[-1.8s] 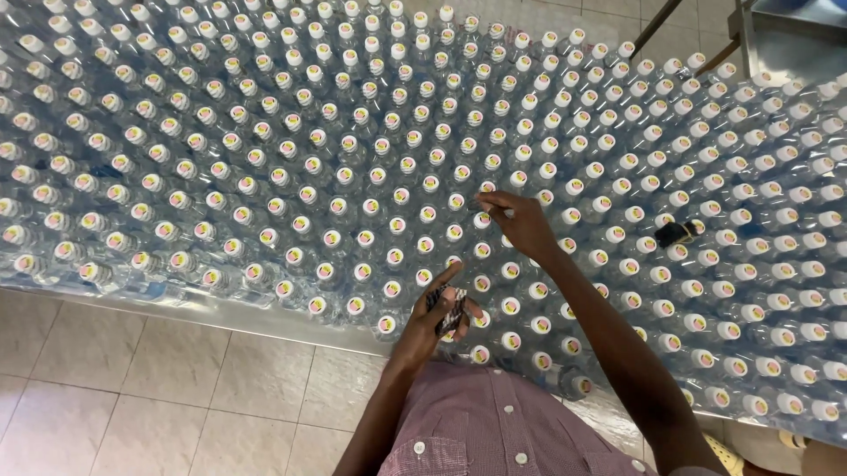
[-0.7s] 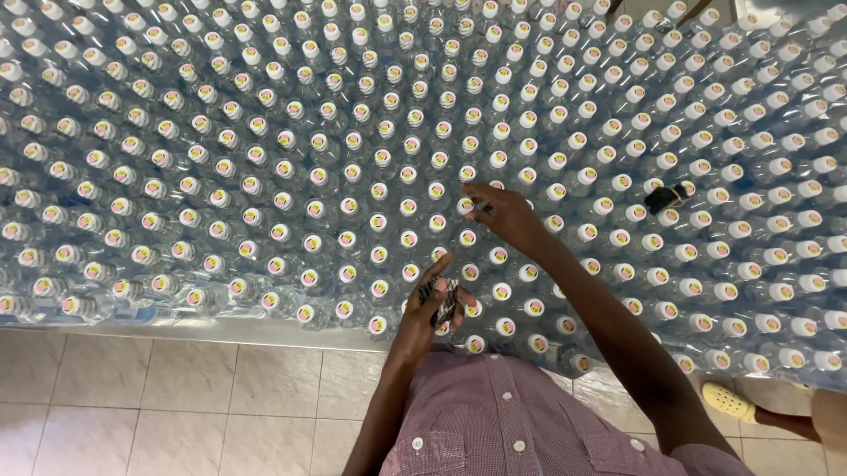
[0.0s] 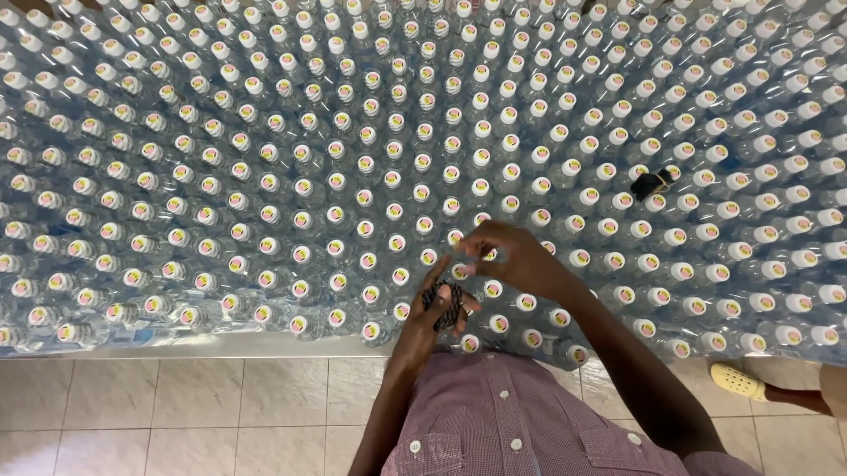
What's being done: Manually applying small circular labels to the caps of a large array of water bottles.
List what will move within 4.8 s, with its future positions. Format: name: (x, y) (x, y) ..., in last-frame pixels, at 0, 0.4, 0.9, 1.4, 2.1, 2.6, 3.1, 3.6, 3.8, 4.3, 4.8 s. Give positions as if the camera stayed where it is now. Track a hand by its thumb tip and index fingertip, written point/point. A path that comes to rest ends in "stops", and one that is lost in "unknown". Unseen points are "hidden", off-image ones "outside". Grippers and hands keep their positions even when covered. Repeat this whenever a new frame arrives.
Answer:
bundle of black patterned cap seals: (446, 305) (473, 313) (452, 310) (441, 313) (464, 320) (592, 244) (666, 172) (633, 159) (617, 158) (620, 142) (630, 164)
clear plastic cap seal: hidden hidden (481, 185) (480, 189) (515, 203) hidden hidden hidden hidden hidden hidden
clear plastic cap seal: hidden hidden hidden hidden hidden hidden hidden hidden hidden (647, 106) (489, 150)
left hand: (444, 291)/(448, 258) (483, 308)/(490, 271) (453, 294)/(467, 265) (442, 295)/(456, 268) (465, 298)/(481, 270) (607, 221)/(616, 200) (702, 143)/(689, 153) (658, 133)/(658, 147) (640, 131)/(642, 143) (633, 113)/(639, 117) (641, 143)/(647, 134)
right hand: (470, 268)/(461, 245) (492, 304)/(488, 287) (493, 186)/(487, 167) (481, 190)/(478, 179) (529, 206)/(527, 179) (658, 201)/(653, 188) (677, 157)/(679, 133) (637, 145)/(643, 137) (638, 141)/(643, 132) (653, 109)/(662, 97) (498, 136)/(490, 128)

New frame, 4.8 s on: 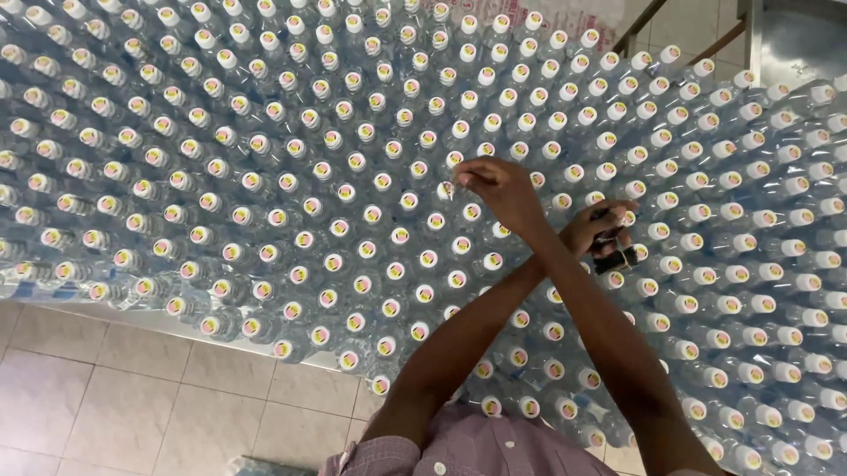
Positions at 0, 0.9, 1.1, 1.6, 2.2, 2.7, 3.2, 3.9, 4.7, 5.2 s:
bundle of black patterned cap seals: (607, 227) (603, 218) (596, 212) (592, 199) (603, 225) (604, 221) (602, 215) (591, 196) (590, 194) (597, 213)
clear plastic cap seal: hidden hidden hidden hidden hidden (640, 202) (477, 133) (457, 147) hidden hidden
left hand: (622, 209)/(633, 200) (609, 191)/(638, 190) (602, 184)/(633, 183) (596, 173)/(629, 169) (621, 195)/(638, 200) (628, 193)/(639, 202) (600, 161)/(628, 172) (593, 170)/(627, 170) (589, 174)/(620, 175) (611, 183)/(628, 189)
right hand: (464, 175)/(458, 164) (448, 194)/(445, 183) (453, 198)/(445, 174) (451, 193)/(441, 167) (616, 219)/(630, 192) (637, 208)/(654, 189) (477, 132)/(477, 118) (458, 152)/(455, 142) (511, 153)/(516, 122) (622, 197)/(625, 175)

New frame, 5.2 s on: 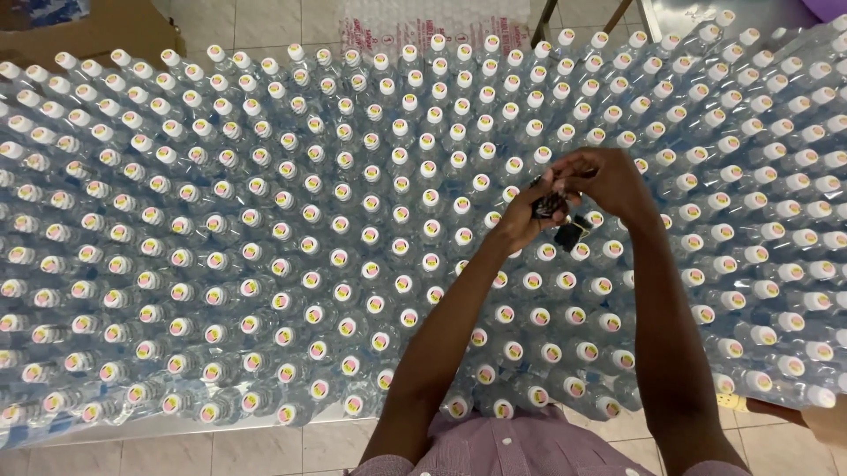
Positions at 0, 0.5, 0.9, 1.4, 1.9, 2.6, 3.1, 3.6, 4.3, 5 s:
bundle of black patterned cap seals: (547, 205) (540, 191) (521, 184) (524, 182) (520, 185) (525, 182) (525, 183) (546, 197) (532, 184) hidden
clear plastic cap seal: hidden (511, 134) (391, 131) (392, 148) (391, 155) (391, 153) hidden hidden hidden hidden
clear plastic cap seal: hidden hidden hidden hidden hidden hidden hidden hidden (540, 142) (381, 49)
left hand: (549, 174)/(567, 175) (533, 169)/(554, 171) (510, 163)/(539, 151) (514, 161)/(541, 150) (511, 163)/(538, 153) (514, 162)/(542, 153) (517, 160)/(546, 152) (546, 163)/(562, 168) (524, 159)/(547, 160) (560, 189)/(572, 182)
right hand: (560, 186)/(557, 165) (506, 141)/(509, 122) (394, 132)/(384, 121) (397, 149)/(391, 147) (398, 164)/(392, 153) (396, 160)/(386, 144) (401, 174)/(391, 167) (552, 186)/(553, 159) (548, 133)/(534, 124) (383, 44)/(377, 41)

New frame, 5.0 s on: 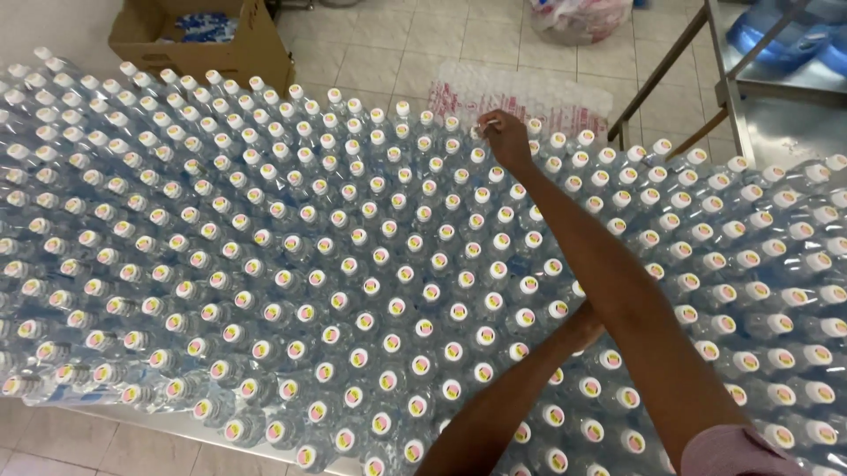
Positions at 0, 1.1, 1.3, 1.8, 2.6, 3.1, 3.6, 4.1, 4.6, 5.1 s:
clear plastic cap seal: hidden hidden hidden hidden (513, 137) (469, 117) (468, 125) (469, 124) hidden hidden
left hand: (634, 299)/(647, 294) (629, 284)/(634, 287) (612, 268)/(621, 267) (618, 264)/(631, 272) (617, 270)/(621, 265) (618, 285)/(620, 290) (614, 281)/(613, 295) (613, 280)/(609, 295) (606, 277)/(612, 280) (611, 252)/(624, 252)
right hand: (485, 124)/(479, 121) (485, 165)/(483, 130) (555, 188)/(549, 164) (624, 288)/(626, 266) (518, 142)/(511, 126) (471, 116)/(465, 110) (471, 134)/(469, 122) (476, 138)/(462, 104) (480, 144)/(468, 108) (620, 257)/(626, 236)

